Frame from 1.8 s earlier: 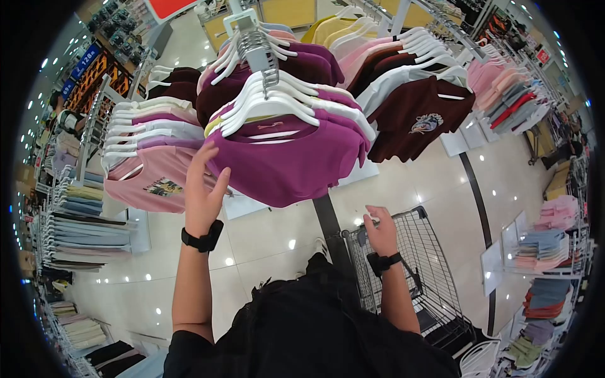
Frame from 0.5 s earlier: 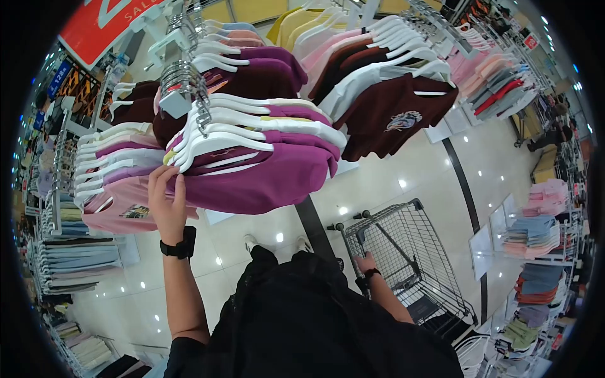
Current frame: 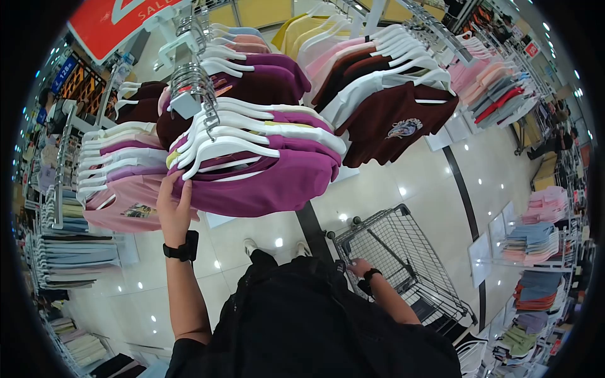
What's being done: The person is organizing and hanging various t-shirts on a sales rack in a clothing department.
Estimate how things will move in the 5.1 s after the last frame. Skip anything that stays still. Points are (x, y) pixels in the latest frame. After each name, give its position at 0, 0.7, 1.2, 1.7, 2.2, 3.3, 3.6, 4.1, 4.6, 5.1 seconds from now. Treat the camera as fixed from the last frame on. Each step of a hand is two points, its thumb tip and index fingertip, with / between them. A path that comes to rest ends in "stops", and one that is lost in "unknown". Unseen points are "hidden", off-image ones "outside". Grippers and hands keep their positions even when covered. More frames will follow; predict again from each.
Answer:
metal shopping cart: (399, 266) (397, 263) (397, 263) (412, 256) (413, 258) (362, 242) (351, 251) (332, 255) (332, 255) (364, 243)
purple t-shirt: (263, 181) (243, 200) (253, 192) (263, 189) (271, 185) (233, 191) (231, 188) (237, 182) (245, 187) (250, 190)
left hand: (187, 182)/(182, 173) (192, 182)/(185, 180) (193, 183)/(185, 182) (198, 182)/(193, 183) (201, 178)/(197, 179) (185, 178)/(180, 176) (183, 177)/(178, 175) (187, 174)/(183, 172) (185, 186)/(180, 184) (187, 186)/(184, 186)
right hand: (346, 266)/(353, 259) (283, 166)/(281, 158) (338, 177)/(339, 173) (350, 231)/(359, 225) (336, 253)/(343, 245) (314, 254)/(319, 257) (302, 266)/(306, 268) (324, 222)/(329, 216) (309, 174)/(314, 157) (326, 276)/(327, 271)

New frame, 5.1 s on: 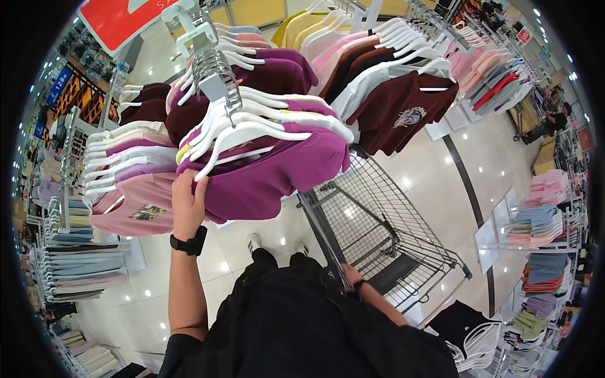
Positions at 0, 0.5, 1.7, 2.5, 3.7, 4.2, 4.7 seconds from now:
metal shopping cart: (376, 232) (385, 229) (378, 232) (393, 216) (384, 228) stops
purple t-shirt: (269, 180) (279, 176) (253, 185) (268, 196) (402, 214) (351, 213) (353, 221)
left hand: (205, 178)/(202, 178) (213, 174)/(210, 175) (184, 197)/(181, 178) (219, 202)/(227, 189) (236, 207)/(246, 202) (238, 207)/(246, 204) (258, 209)/(265, 208)
right hand: (341, 267)/(341, 262) (359, 274)/(353, 286) (333, 143)/(334, 130) (345, 229)/(349, 227) (429, 212)/(430, 202) (369, 219)/(368, 218) (368, 226)/(366, 229)

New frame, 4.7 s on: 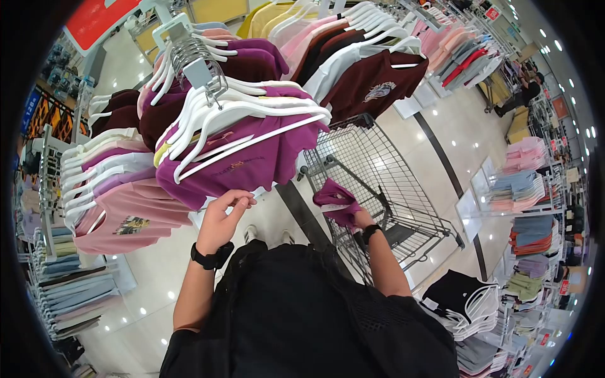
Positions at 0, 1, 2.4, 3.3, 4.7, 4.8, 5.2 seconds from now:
purple t-shirt: (337, 203) (378, 170) stops
purple t-shirt: (241, 163) (241, 163) (240, 176) (256, 182) (288, 229) (282, 237) (306, 245)
left hand: (245, 200)/(252, 198) (186, 168)/(171, 155) (174, 171)/(176, 167) (213, 193)/(219, 199) (272, 277)/(274, 250) (271, 279)/(276, 262) (266, 277)/(269, 267)
right hand: (353, 206)/(351, 210) (328, 135)/(332, 112) (269, 132)/(271, 117) (271, 141)/(267, 131) (279, 257)/(269, 244) (268, 278)/(255, 266) (340, 265)/(335, 257)

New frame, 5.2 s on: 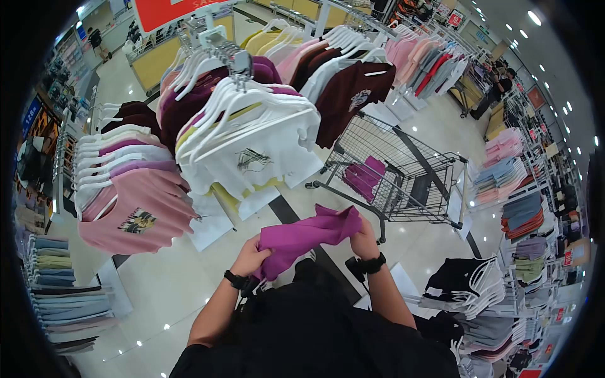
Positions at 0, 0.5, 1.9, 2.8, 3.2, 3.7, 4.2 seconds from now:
metal shopping cart: (395, 172) (414, 157) (423, 167) (414, 182) (412, 176) (406, 183) (404, 191)
purple t-shirt: (307, 236) (283, 243) (318, 230) (394, 200) (380, 213) stops
left hand: (276, 250)/(278, 241) (322, 221)/(317, 216) (359, 200)/(351, 198) (407, 194)/(402, 187) (361, 212)/(359, 211) (314, 215)/(313, 215) (300, 194)/(301, 193)
right hand: (344, 222)/(339, 215) (382, 179)/(381, 177) (379, 197)/(381, 190) (401, 208)/(400, 205) (371, 214)/(367, 216) (369, 221)/(375, 214) (368, 238)/(371, 234)

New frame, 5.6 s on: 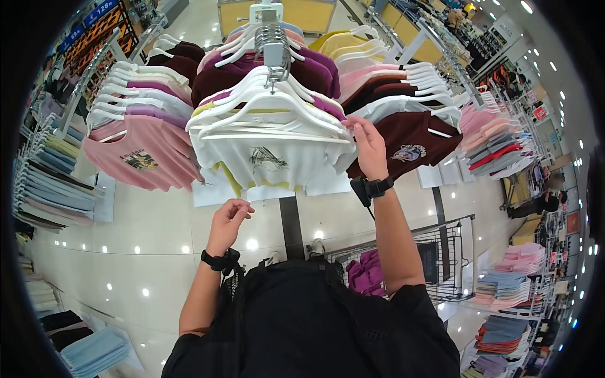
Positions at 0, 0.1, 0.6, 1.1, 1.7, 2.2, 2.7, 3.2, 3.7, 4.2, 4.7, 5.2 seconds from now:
white printed t-shirt: (269, 159) (269, 159) (267, 161) (273, 172) (284, 170) (288, 171) (296, 217) (333, 222) (344, 230) (463, 245) (363, 273) (363, 273)
yellow-green t-shirt: (230, 180) (230, 180) (230, 180) (230, 180) (230, 180) (230, 180) (230, 180) (230, 180) (230, 180) (230, 180) (230, 180) (272, 155)
left hand: (245, 208)/(249, 206) (244, 207)/(247, 205) (254, 203)/(257, 202) (257, 198)/(260, 196) (260, 201)/(262, 201) (264, 200)/(267, 200) (286, 221)/(282, 202) (297, 218)/(300, 214) (334, 228)/(345, 214) (305, 188)/(309, 180) (195, 108)/(195, 101) (203, 136)/(202, 126)
right hand: (355, 126)/(348, 118) (348, 124)/(340, 119) (307, 119)/(299, 115) (311, 140)/(311, 144) (358, 142)/(348, 153) (357, 154)/(344, 152) (296, 201)/(295, 208) (389, 187)/(389, 191) (355, 228)/(353, 213) (479, 241)/(474, 238) (423, 243)/(427, 242) (383, 232)/(387, 229)

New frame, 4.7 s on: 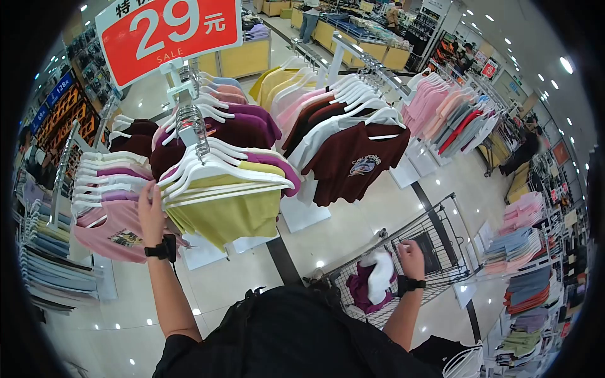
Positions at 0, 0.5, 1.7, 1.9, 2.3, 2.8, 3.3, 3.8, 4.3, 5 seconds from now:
left hand: (153, 189)/(152, 183) (168, 210)/(165, 201) (174, 195)/(168, 186) (171, 192)/(166, 187) (178, 204)/(173, 202) (182, 211)/(184, 200) (187, 213)/(183, 216) (180, 215)/(175, 217) (172, 220)/(173, 220) (168, 216)/(173, 213)
right hand: (399, 246)/(404, 243) (354, 250)/(358, 246) (344, 244)/(347, 240) (340, 246)/(342, 242) (335, 251)/(338, 247) (328, 254)/(331, 249) (323, 252)/(326, 247) (321, 250)/(323, 247) stops

